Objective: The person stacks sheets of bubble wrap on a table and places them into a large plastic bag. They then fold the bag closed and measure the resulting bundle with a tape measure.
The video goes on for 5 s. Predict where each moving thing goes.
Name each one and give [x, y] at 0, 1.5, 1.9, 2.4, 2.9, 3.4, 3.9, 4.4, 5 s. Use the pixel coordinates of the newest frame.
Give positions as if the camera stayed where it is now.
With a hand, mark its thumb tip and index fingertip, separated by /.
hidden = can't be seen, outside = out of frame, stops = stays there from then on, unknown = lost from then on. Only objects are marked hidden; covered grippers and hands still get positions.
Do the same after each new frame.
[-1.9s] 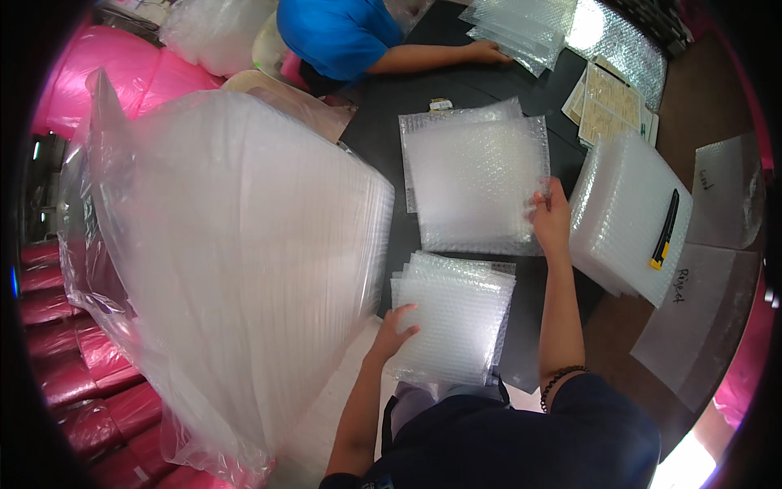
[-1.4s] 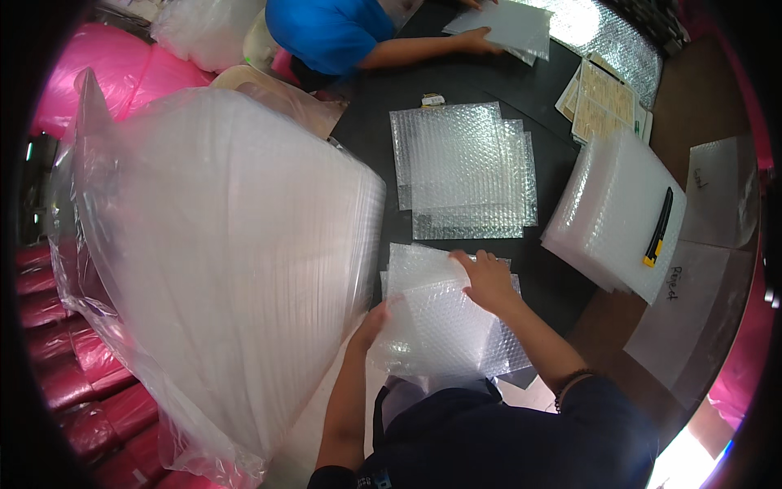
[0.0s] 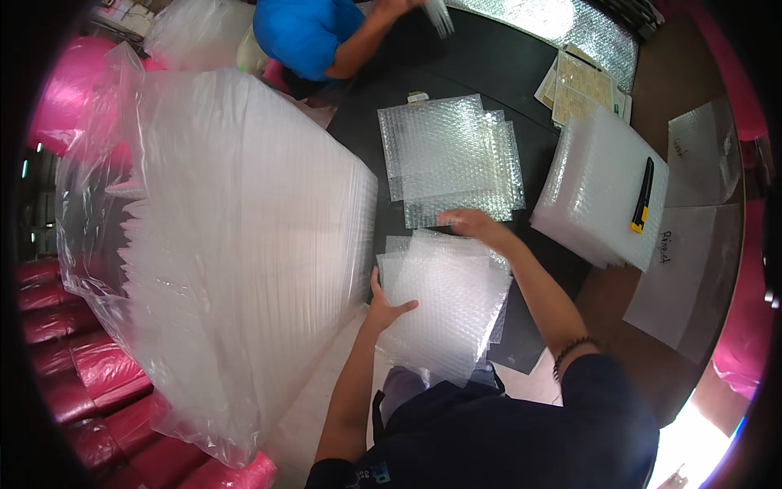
stack of bubble wrap sheets: [442, 306] [471, 303] [474, 308] [469, 309] [453, 304] [503, 232] [628, 146] [623, 170] [634, 181]
black and yellow utility knife: [643, 197] [643, 197] [643, 197] [643, 197] [643, 197] [641, 185] [740, 294] [671, 176] [671, 184]
left hand: [409, 296]/[377, 268] [408, 316]/[409, 293] [407, 318]/[416, 293] [423, 323]/[418, 299] [410, 318]/[413, 297] [432, 282]/[430, 251] [617, 191]/[601, 175] [629, 211]/[611, 215] [623, 167]/[585, 121]
right hand: [467, 225]/[460, 221] [454, 366]/[471, 333] [444, 367]/[459, 344] [555, 280]/[553, 252] [514, 260]/[495, 250] [634, 197]/[654, 191] [734, 284]/[744, 275] [663, 188]/[680, 181] [662, 199]/[679, 191]

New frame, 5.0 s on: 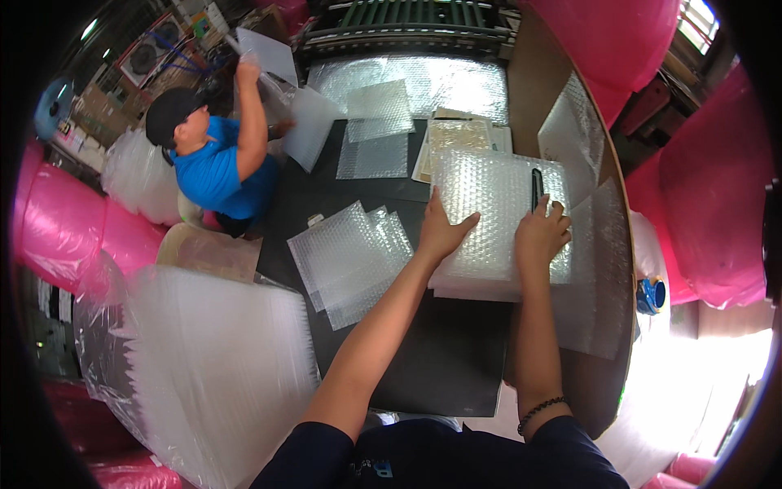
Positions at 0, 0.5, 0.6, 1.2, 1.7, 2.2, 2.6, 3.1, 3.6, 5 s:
small batch of bubble wrap sheets: [351, 262] [345, 258] [345, 263] [365, 335] [373, 358] [342, 352] [372, 376] [364, 350] [368, 377] [392, 389]
black and yellow utility knife: [538, 196] [531, 214] stops
left hand: [474, 214]/[432, 191] [378, 393]/[372, 388] [369, 413]/[364, 409] [368, 365]/[355, 341] [349, 392]/[337, 381] [341, 423]/[334, 410] [346, 405]/[345, 392] [351, 407]/[348, 394] [357, 401]/[344, 391] [363, 395]/[335, 366]
right hand: [532, 216]/[549, 197] [316, 242]/[316, 202] [331, 235]/[327, 193] [366, 342]/[373, 297] [394, 356]/[382, 338] [386, 339]/[372, 336] [407, 374]/[399, 369] [359, 305]/[368, 296] [339, 320]/[326, 296] [436, 377]/[432, 356]

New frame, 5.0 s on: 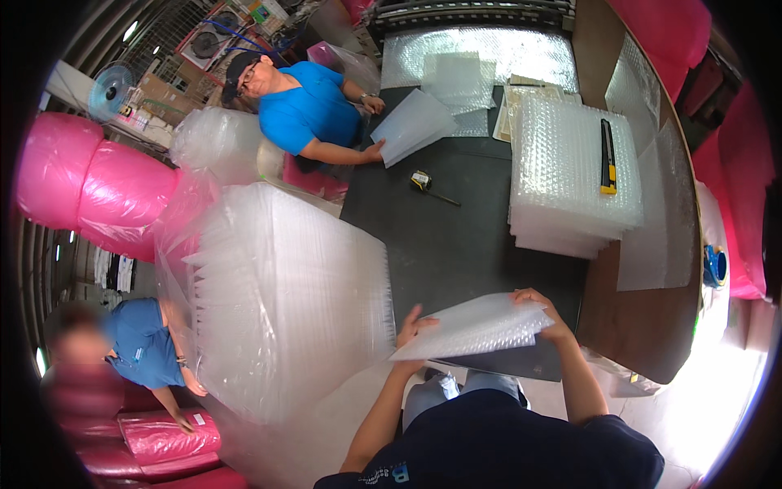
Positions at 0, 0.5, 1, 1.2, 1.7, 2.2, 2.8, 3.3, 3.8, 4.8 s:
small batch of bubble wrap sheets: [474, 326] [485, 327] [530, 314] [526, 317] [538, 302] [543, 288] [543, 288] [543, 288] [543, 288] hidden
few bubble wrap sheets: [412, 126] [412, 126] [412, 126] [412, 126] [412, 126] [434, 213] [419, 247] [471, 310] [447, 356] [532, 308]
left hand: [439, 340]/[416, 308] [450, 322]/[452, 316] [469, 328]/[462, 309] [468, 339]/[455, 319] [454, 327]/[448, 322] [443, 357]/[437, 347] [411, 300]/[405, 270] [402, 325]/[406, 323] [379, 309]/[410, 306] [438, 331]/[429, 306]
right hand: [515, 323]/[513, 301] [512, 317]/[514, 298] [526, 349]/[523, 339] [521, 344]/[512, 344] [514, 331]/[507, 343] [431, 211]/[437, 175] [441, 269]/[434, 265] [547, 314]/[537, 312] [518, 347]/[500, 349] [533, 334]/[526, 328]

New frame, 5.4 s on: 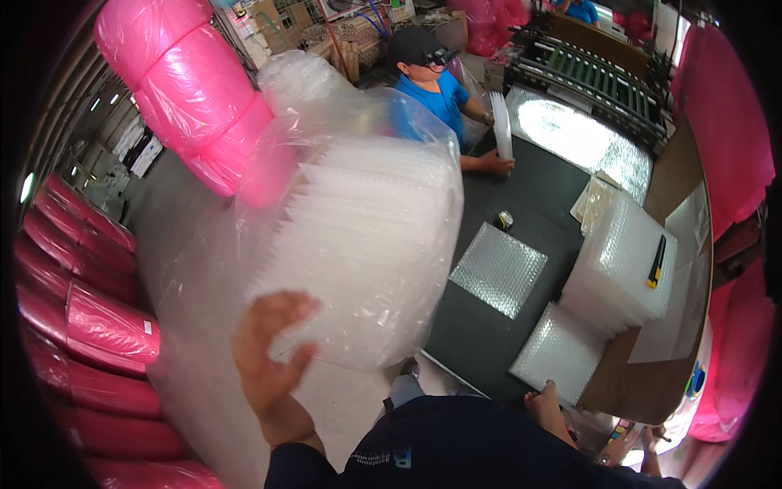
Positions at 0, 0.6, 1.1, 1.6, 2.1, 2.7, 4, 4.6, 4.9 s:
large clear plastic bag of bubble wrap: [360, 238] [358, 245] [364, 243] [367, 238] [333, 255] [344, 283] [350, 279] [353, 271] [365, 280]
left hand: [324, 339]/[311, 316] [355, 247]/[358, 217] [355, 248]/[361, 226] [349, 204]/[354, 197] [330, 218]/[334, 215] [341, 228]/[349, 224] [278, 192]/[280, 194] [361, 328]/[378, 318] [443, 354]/[445, 345]
right hand: [549, 371]/[539, 380] [378, 206]/[366, 186] [377, 211]/[364, 197] [399, 196]/[404, 186] [362, 233]/[380, 236] [390, 265]/[388, 258] [326, 263]/[346, 211] [403, 342]/[401, 322] [435, 359]/[439, 347]

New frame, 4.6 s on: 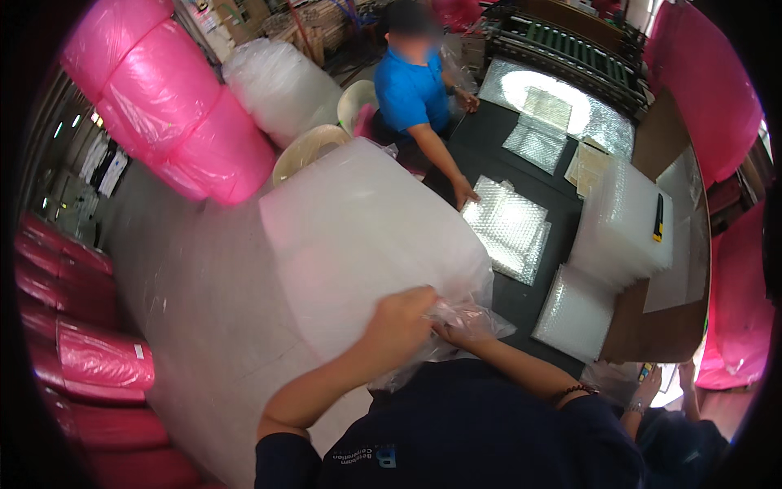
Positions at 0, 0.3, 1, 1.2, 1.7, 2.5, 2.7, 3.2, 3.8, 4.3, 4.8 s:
large clear plastic bag of bubble wrap: [373, 257] [375, 265] [376, 267] [380, 265] [384, 266] [382, 264] [383, 261] [393, 257] [383, 266] [389, 264] [389, 259]
left hand: [414, 315]/[431, 302] [482, 329]/[481, 320] [504, 329]/[498, 326] [501, 343]/[499, 336] [433, 384]/[441, 379] [486, 382]/[493, 380] [473, 361]/[483, 356] [442, 247]/[441, 225] [446, 377]/[458, 365] [468, 378]/[473, 372] [461, 221]/[463, 183]
right hand: [434, 324]/[428, 304] [460, 337]/[461, 324] [458, 323]/[442, 330] [455, 317]/[437, 327] [457, 331]/[449, 334] [468, 333]/[448, 338] [460, 329]/[438, 334] [466, 288]/[451, 289] [514, 169]/[513, 164] [464, 336]/[452, 337] [485, 322]/[486, 313]

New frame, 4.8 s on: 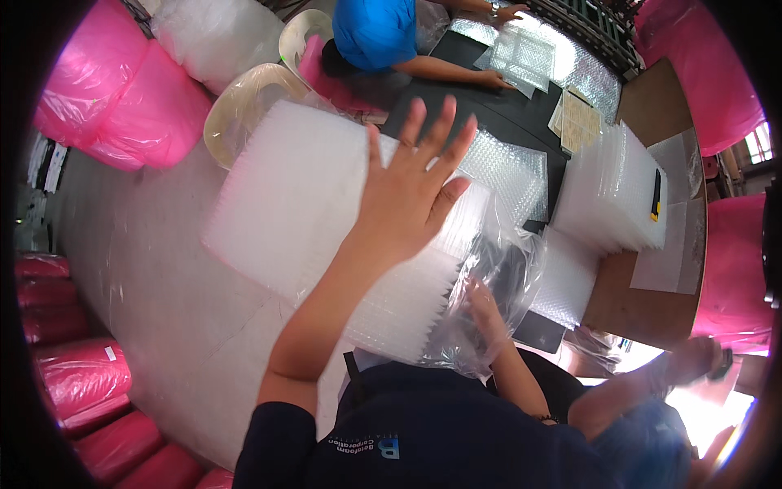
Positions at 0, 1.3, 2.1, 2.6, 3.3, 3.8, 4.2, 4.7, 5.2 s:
large clear plastic bag of bubble wrap: [354, 232] [378, 239] [385, 240] [376, 246] [381, 241] [365, 238] [347, 234] [344, 233] [348, 246]
left hand: [459, 197]/[464, 145] [445, 226]/[444, 192] [440, 225]/[440, 195] [442, 227]/[440, 197] [444, 225]/[442, 196] [452, 228]/[442, 192] [458, 245]/[454, 214] [322, 333]/[330, 308] [293, 345]/[297, 317]
right hand: [467, 290]/[466, 277] [460, 275]/[461, 260] [438, 257]/[433, 252] [427, 264]/[429, 264] [449, 271]/[449, 258] [476, 257]/[472, 250] [466, 246]/[458, 239] [443, 158]/[423, 169] [442, 148]/[419, 158]

